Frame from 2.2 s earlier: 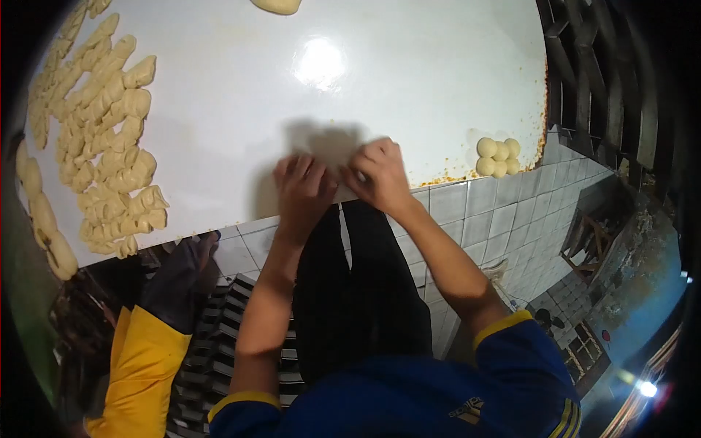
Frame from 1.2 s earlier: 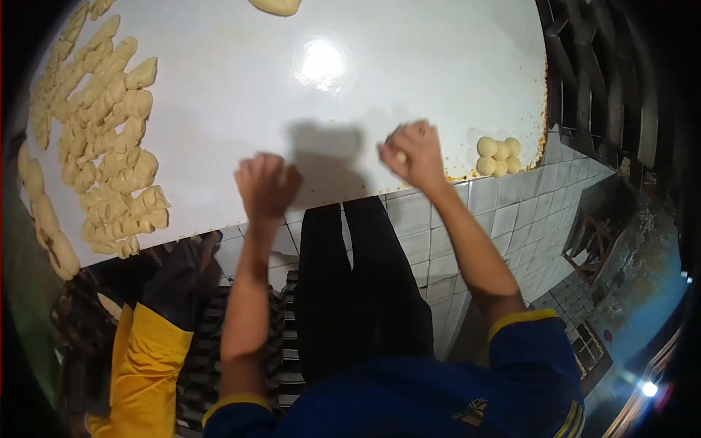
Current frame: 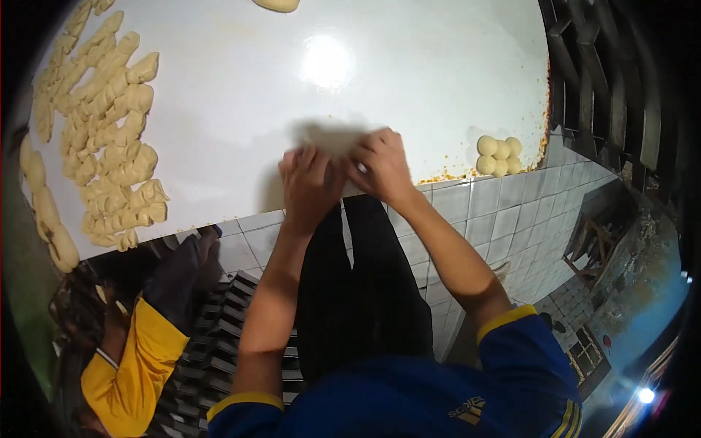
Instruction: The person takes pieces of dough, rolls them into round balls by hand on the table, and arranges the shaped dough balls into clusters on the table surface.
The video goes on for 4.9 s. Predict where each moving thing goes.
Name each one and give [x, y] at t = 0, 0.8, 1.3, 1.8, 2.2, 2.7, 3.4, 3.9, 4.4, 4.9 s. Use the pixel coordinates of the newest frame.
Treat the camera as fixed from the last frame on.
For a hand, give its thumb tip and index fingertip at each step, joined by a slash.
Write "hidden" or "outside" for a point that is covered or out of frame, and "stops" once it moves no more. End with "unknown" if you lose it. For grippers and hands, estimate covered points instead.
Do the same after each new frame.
left hand: [328, 160]/[320, 156] [329, 136]/[326, 130] [338, 153]/[334, 148] [328, 169]/[321, 164] [335, 162]/[330, 154] [319, 169]/[313, 164] [325, 139]/[317, 131] [337, 141]/[332, 140] [341, 155]/[337, 155] [336, 159]/[332, 156]
right hand: [347, 154]/[360, 158] [359, 122]/[370, 128] [362, 139]/[375, 145] [373, 153]/[386, 159] [368, 145]/[379, 152] [377, 154]/[389, 161] [369, 123]/[380, 131] [368, 130]/[380, 141] [372, 148]/[385, 156] [386, 156]/[398, 159]

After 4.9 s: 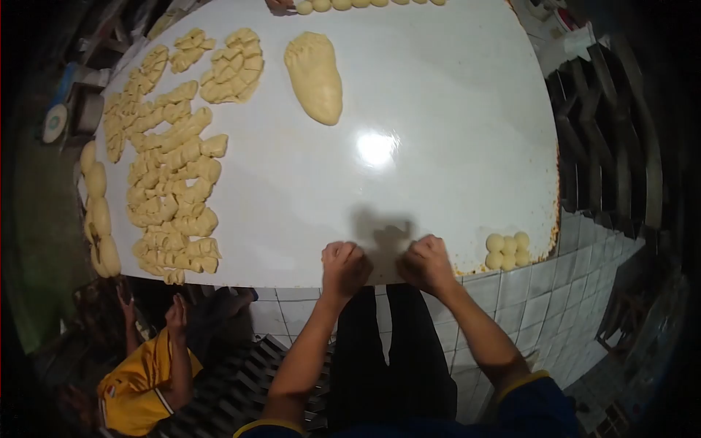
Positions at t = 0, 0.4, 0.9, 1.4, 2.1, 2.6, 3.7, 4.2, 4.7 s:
left hand: [362, 253]/[359, 251] [373, 249]/[368, 246] [361, 258]/[357, 252] [349, 246]/[344, 241] [367, 244]/[364, 241] [365, 245]/[361, 230] [512, 239]/[514, 223] [490, 247]/[501, 221] [229, 279]/[218, 273]
right hand: [403, 254]/[411, 257] [398, 250]/[408, 252] [411, 246]/[419, 250] [421, 239]/[429, 244] [408, 239]/[416, 245] [419, 242]/[421, 233] [522, 240]/[526, 216] [523, 239]/[539, 204] [484, 221]/[491, 195]

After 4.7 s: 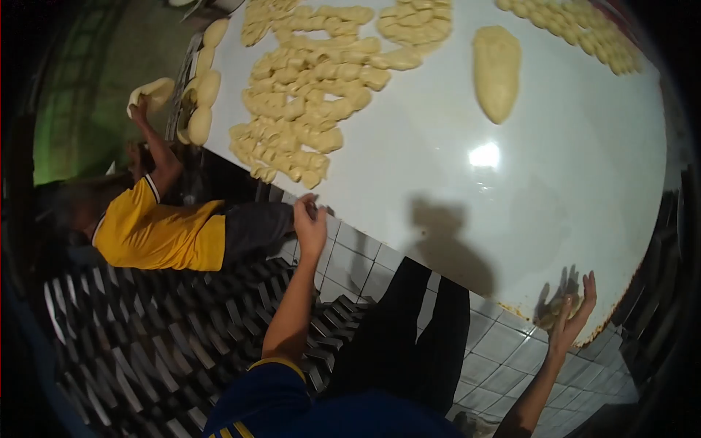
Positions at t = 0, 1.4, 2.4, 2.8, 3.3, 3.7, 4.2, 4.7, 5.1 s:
small dough ball: hidden [311, 180] hidden hidden hidden hidden hidden [425, 210] [423, 213]
small dough ball: hidden [448, 249] hidden hidden hidden hidden hidden [512, 267] [513, 270]
left hand: [327, 207]/[317, 196] [314, 186]/[301, 171] [457, 245]/[456, 235] [460, 236]/[456, 228] [441, 246]/[437, 241] [447, 248]/[448, 237] [434, 238]/[428, 232] [436, 213]/[434, 207] [434, 217]/[434, 210]
right hand: [570, 295]/[586, 277] [440, 249]/[449, 237] [469, 252]/[477, 249] [470, 238]/[475, 239] [464, 263]/[472, 265] [465, 257]/[472, 258] [482, 266]/[486, 269] [501, 253]/[506, 260] [504, 255]/[508, 262]

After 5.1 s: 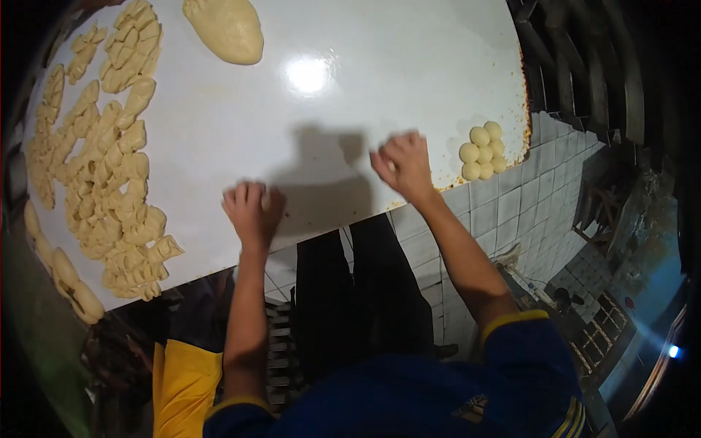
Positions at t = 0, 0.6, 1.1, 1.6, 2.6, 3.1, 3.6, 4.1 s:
small dough ball: [391, 165] hidden hidden [394, 184] hidden hidden hidden [394, 185]
left hand: [279, 193]/[272, 189] [313, 182]/[306, 182] [311, 206]/[306, 206] [289, 202]/[285, 201] [310, 170]/[304, 169] [325, 189]/[317, 185] [319, 203]/[311, 201] [297, 197]/[294, 197]
right hand: [369, 161]/[379, 163] [339, 168]/[348, 172] [353, 187]/[363, 190] [367, 179]/[376, 181] [339, 158]/[349, 157] [337, 183]/[348, 184] [353, 189]/[360, 190] [372, 175]/[383, 179]

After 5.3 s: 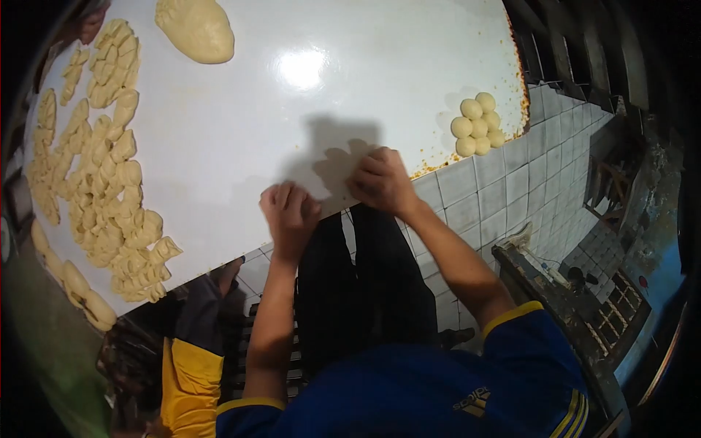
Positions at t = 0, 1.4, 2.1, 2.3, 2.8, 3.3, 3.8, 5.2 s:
left hand: [304, 194]/[300, 191] [445, 153]/[459, 136] [415, 163]/[427, 137] [339, 179]/[344, 155] [186, 283]/[174, 281] [148, 295]/[156, 292] [158, 297]/[159, 297] [284, 204]/[268, 196]
right hand: [351, 175]/[363, 174] [446, 161]/[464, 157] [444, 163]/[470, 146] [442, 160]/[470, 138] [418, 154]/[427, 127] [343, 186]/[335, 167] [334, 191]/[327, 178] [325, 183]/[324, 176]

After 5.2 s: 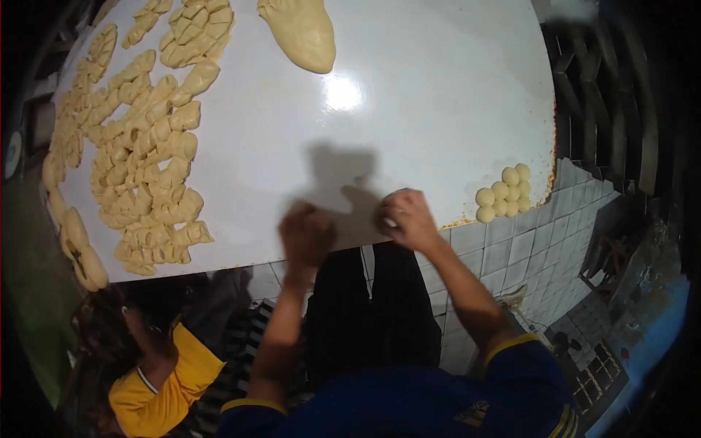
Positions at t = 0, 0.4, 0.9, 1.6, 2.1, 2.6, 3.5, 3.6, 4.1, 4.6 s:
small dough ball: hidden hidden [302, 223] hidden hidden [310, 215] [304, 196] hidden hidden hidden
small dough ball: hidden hidden [406, 210] hidden hidden [413, 200] [417, 176] hidden hidden hidden
left hand: [333, 223]/[322, 212] [332, 219]/[320, 213] [316, 211]/[306, 209] [349, 201]/[342, 195] [337, 209]/[332, 203] [324, 210]/[317, 206] [314, 192]/[307, 190] [332, 174]/[325, 171] [352, 185]/[346, 181] [348, 206]/[344, 204]
right hand: [378, 215]/[381, 208] [365, 211]/[374, 208] [385, 200]/[394, 201] [352, 190]/[363, 191] [372, 204]/[381, 204] [390, 191]/[400, 195] [395, 171]/[405, 175] [375, 159]/[384, 163] [361, 183]/[374, 187] [373, 204]/[377, 200]

